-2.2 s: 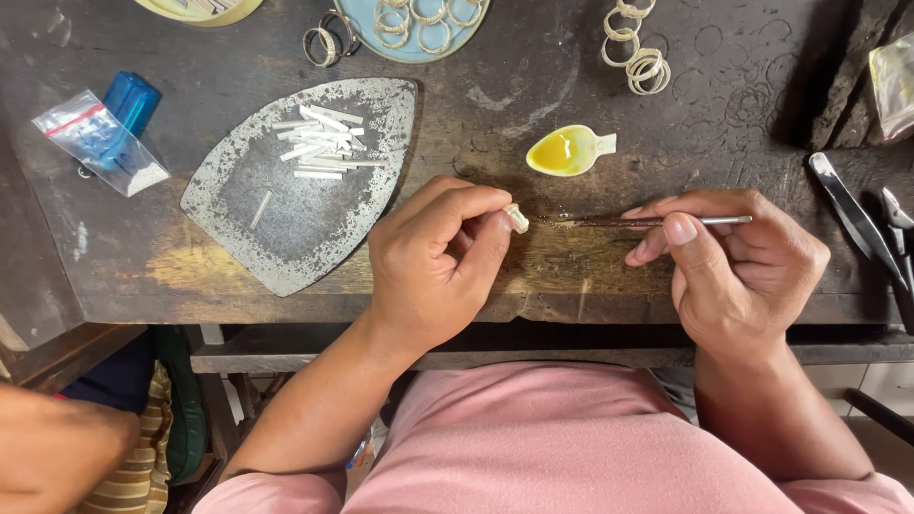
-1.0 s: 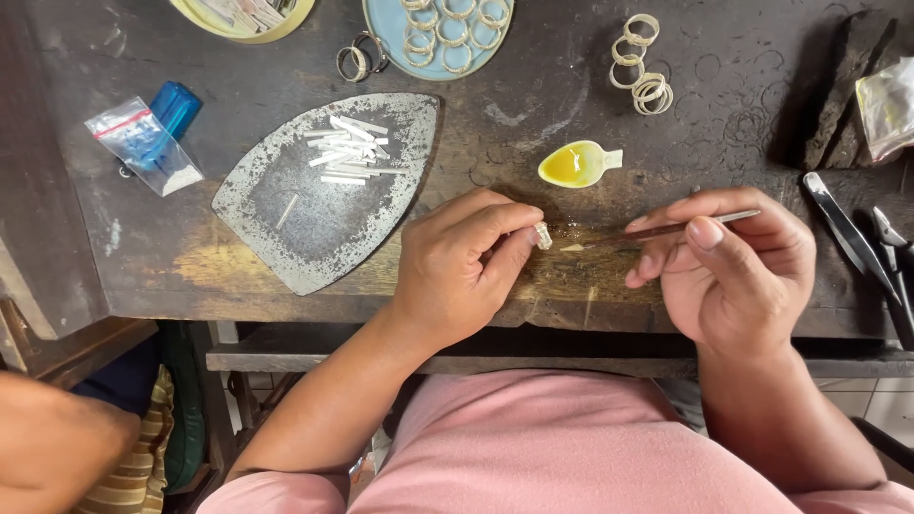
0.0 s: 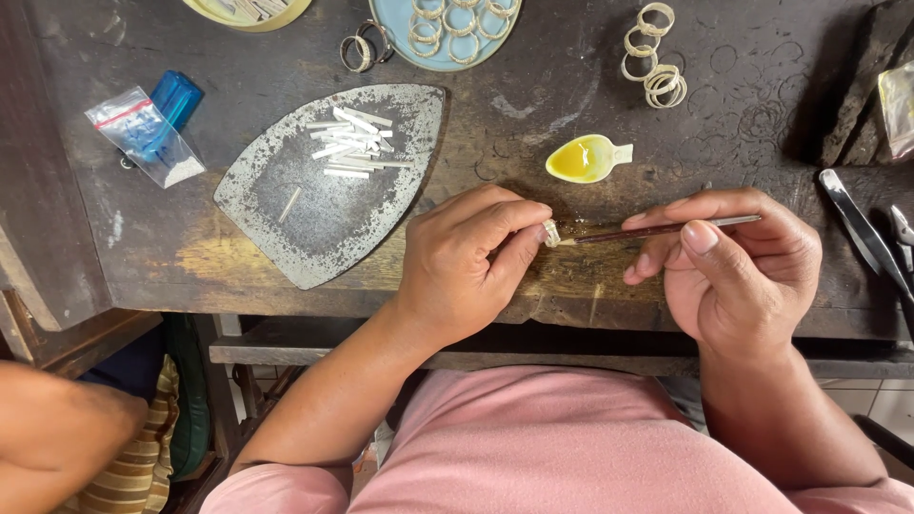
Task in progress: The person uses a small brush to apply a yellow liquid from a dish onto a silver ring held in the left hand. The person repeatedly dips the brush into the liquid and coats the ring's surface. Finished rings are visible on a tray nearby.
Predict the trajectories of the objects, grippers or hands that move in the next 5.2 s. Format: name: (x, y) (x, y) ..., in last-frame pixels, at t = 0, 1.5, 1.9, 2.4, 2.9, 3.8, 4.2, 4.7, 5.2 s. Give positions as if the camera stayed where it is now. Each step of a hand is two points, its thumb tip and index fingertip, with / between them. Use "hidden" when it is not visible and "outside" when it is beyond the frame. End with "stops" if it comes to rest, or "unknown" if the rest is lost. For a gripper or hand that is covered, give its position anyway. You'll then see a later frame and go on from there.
silver ring: (550, 233) (552, 235) (552, 234) (553, 235) (552, 239) (552, 238) (546, 248) (527, 303) (540, 312)
small thin brush: (658, 230) (662, 232) (661, 230) (667, 227) (662, 236) (675, 231) (678, 236) (705, 311) (699, 313)
left hand: (541, 219)/(546, 214) (546, 218)/(548, 215) (545, 218)/(549, 216) (547, 220)/(551, 215) (543, 223)/(549, 220) (543, 222)/(548, 218) (540, 241)/(544, 238) (528, 304)/(522, 310) (535, 313)/(527, 327)
right hand: (689, 231)/(674, 217) (693, 232)/(680, 221) (693, 230)/(678, 216) (700, 224)/(687, 218) (692, 234)/(675, 224) (711, 225)/(695, 220) (710, 232)/(691, 225) (741, 318)/(719, 305) (731, 317)/(709, 305)

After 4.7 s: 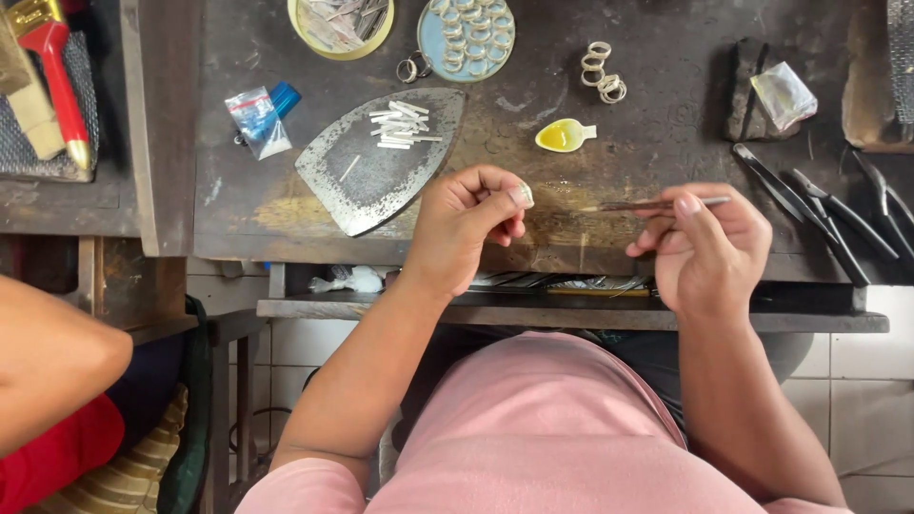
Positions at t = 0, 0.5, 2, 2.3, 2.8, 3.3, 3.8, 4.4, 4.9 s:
silver ring: (524, 194) (534, 197) (556, 208) (561, 211) (561, 205) (551, 195) (550, 191) (542, 169) (542, 164)
small thin brush: (656, 204) (653, 211) (650, 211) (649, 210) (649, 210) (650, 210) (654, 207) (631, 174) (625, 176)
left hand: (526, 196)/(521, 200) (531, 199)/(525, 209) (566, 220)/(548, 222) (566, 223)/(553, 223) (564, 224)/(552, 218) (551, 215)/(542, 212) (542, 202)/(541, 194) (531, 165)/(536, 168) (529, 159)/(532, 161)
right hand: (679, 199)/(665, 200) (674, 203)/(660, 207) (673, 202)/(661, 206) (671, 201)/(659, 205) (672, 202)/(660, 206) (672, 202)/(659, 206) (678, 201)/(666, 201) (654, 162)/(642, 171) (643, 168)/(637, 170)

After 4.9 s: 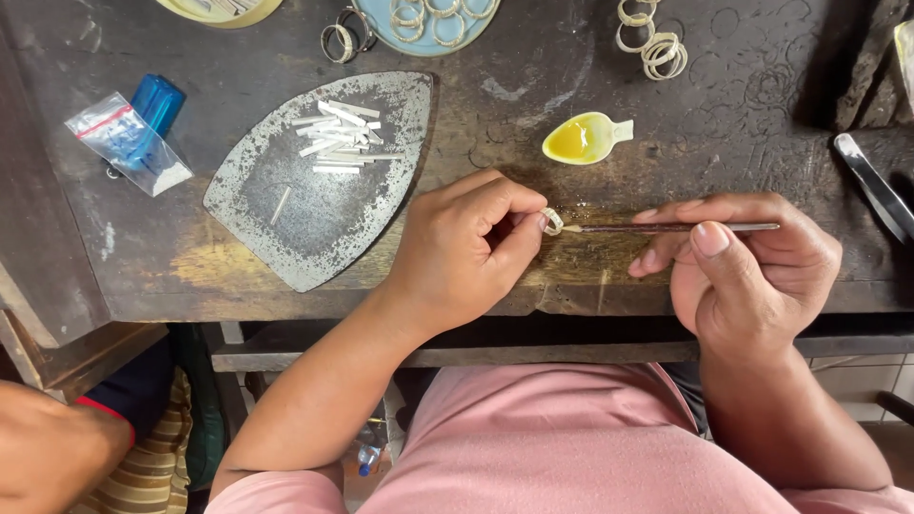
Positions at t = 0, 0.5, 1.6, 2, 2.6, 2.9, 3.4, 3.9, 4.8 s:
silver ring: (551, 221) (550, 220) (552, 220) (553, 228) (549, 243) stops
small thin brush: (671, 227) (670, 228) (646, 275) (637, 290) (669, 240) (663, 237) stops
left hand: (531, 210)/(535, 219) (531, 211)/(532, 222) (538, 209)/(542, 218) (539, 216)/(547, 223) (548, 232)/(554, 231) stops
right hand: (703, 228)/(690, 215) (704, 225)/(689, 218) (652, 289)/(648, 296) (631, 315)/(617, 321) (707, 236)/(698, 237) (693, 234)/(693, 232) (693, 230)/(691, 234) (700, 231)/(694, 232) (693, 230)/(689, 230)

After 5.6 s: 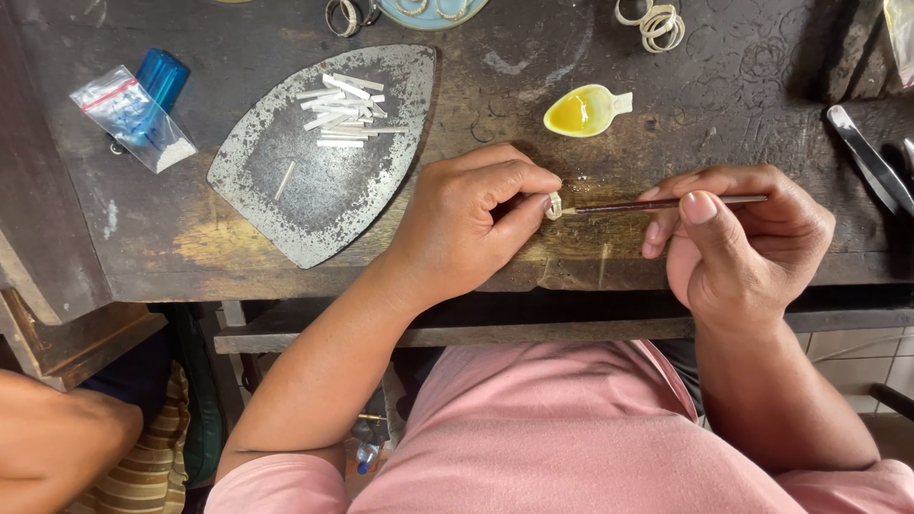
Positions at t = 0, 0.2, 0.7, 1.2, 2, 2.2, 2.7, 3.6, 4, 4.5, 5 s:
silver ring: (553, 206) (553, 205) (555, 206) (538, 237) (577, 296) (583, 303) (604, 322) (611, 303) (599, 318) (572, 312) (566, 192)
small thin brush: (664, 204) (663, 206) (692, 197) (706, 214) (655, 333) (657, 328) (663, 321) (673, 306) (661, 310) (658, 320) (814, 262)
left hand: (550, 188)/(557, 189) (548, 189)/(559, 188) (550, 200)/(556, 200) (535, 234)/(529, 238) (567, 317)/(554, 298) (578, 326)/(562, 305) (609, 360)/(589, 342) (575, 322)/(588, 300) (589, 326)/(591, 286) (577, 311)/(576, 261) (564, 181)/(580, 172)
right hand: (694, 194)/(690, 198) (692, 195)/(689, 199) (735, 189)/(724, 198) (762, 205)/(732, 208) (630, 329)/(604, 317) (597, 326)/(592, 304) (613, 316)/(602, 305) (610, 298)/(608, 295) (602, 306)/(598, 304) (598, 301)/(579, 295) (911, 272)/(773, 141)

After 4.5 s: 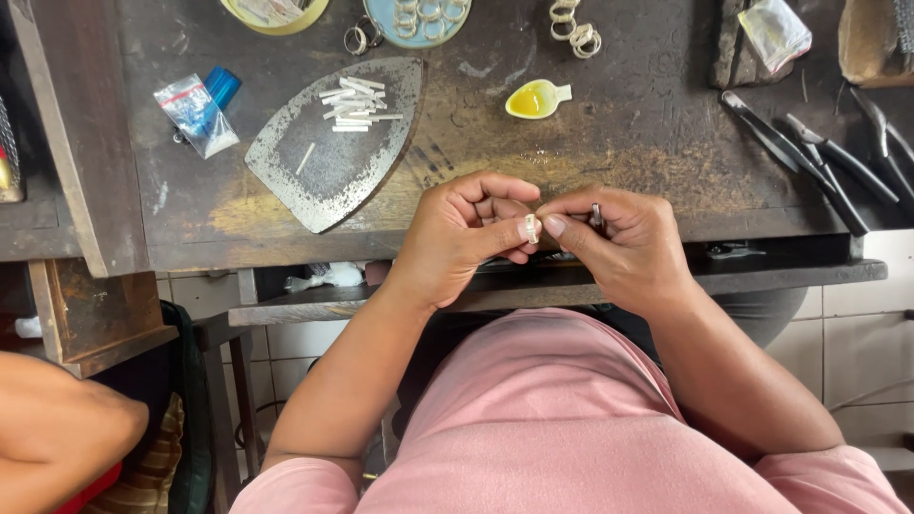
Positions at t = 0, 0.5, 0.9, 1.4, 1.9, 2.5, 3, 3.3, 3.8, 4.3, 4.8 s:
silver ring: (531, 228) (517, 129) (505, 131) (504, 132) (505, 133) (506, 133) (509, 119) (511, 127) stops
small thin brush: (596, 218) (648, 83) (587, 40) (595, 45) (588, 64) (583, 67) (600, 48) (606, 60) (621, 77) (615, 75) (614, 73)
left hand: (536, 228)/(533, 193) (514, 121)/(525, 112) (499, 130)/(508, 114) (500, 129)/(508, 113) (502, 126)/(507, 115) (501, 127)/(507, 118) (503, 120)/(510, 104) (506, 121)/(509, 103) (513, 123)/(522, 121) (510, 127)/(517, 119) (508, 124)/(515, 118)
right hand: (548, 210)/(533, 206) (681, 51)/(617, 25) (610, 62)/(586, 33) (591, 55)/(587, 35) (589, 68)/(578, 52) (582, 70)/(571, 58) (596, 49)/(584, 42) (596, 56)/(589, 53) (614, 69)/(609, 75) (607, 69)/(604, 73) (606, 67)/(603, 75)

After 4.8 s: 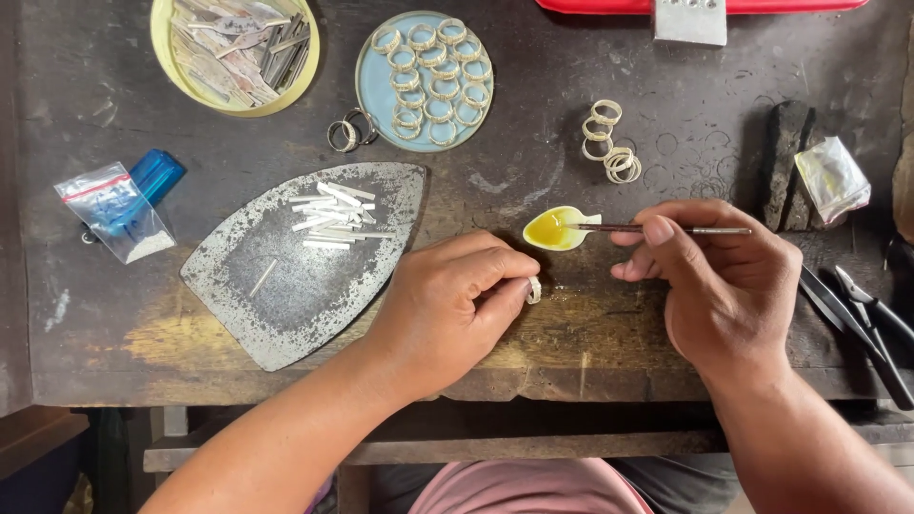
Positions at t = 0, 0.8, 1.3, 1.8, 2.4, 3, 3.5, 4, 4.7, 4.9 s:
small thin brush: (658, 228) (667, 272) (654, 272) (641, 278) (643, 278) (638, 280) (643, 276) (676, 256) (657, 240) (655, 242)
right hand: (649, 221)/(643, 225) (682, 264)/(659, 268) (658, 269)/(642, 275) (643, 278)/(627, 274) (643, 275)/(632, 273) (637, 280)/(630, 279) (641, 274)/(632, 270) (665, 263)/(665, 246) (640, 238)/(650, 226) (639, 238)/(650, 228)

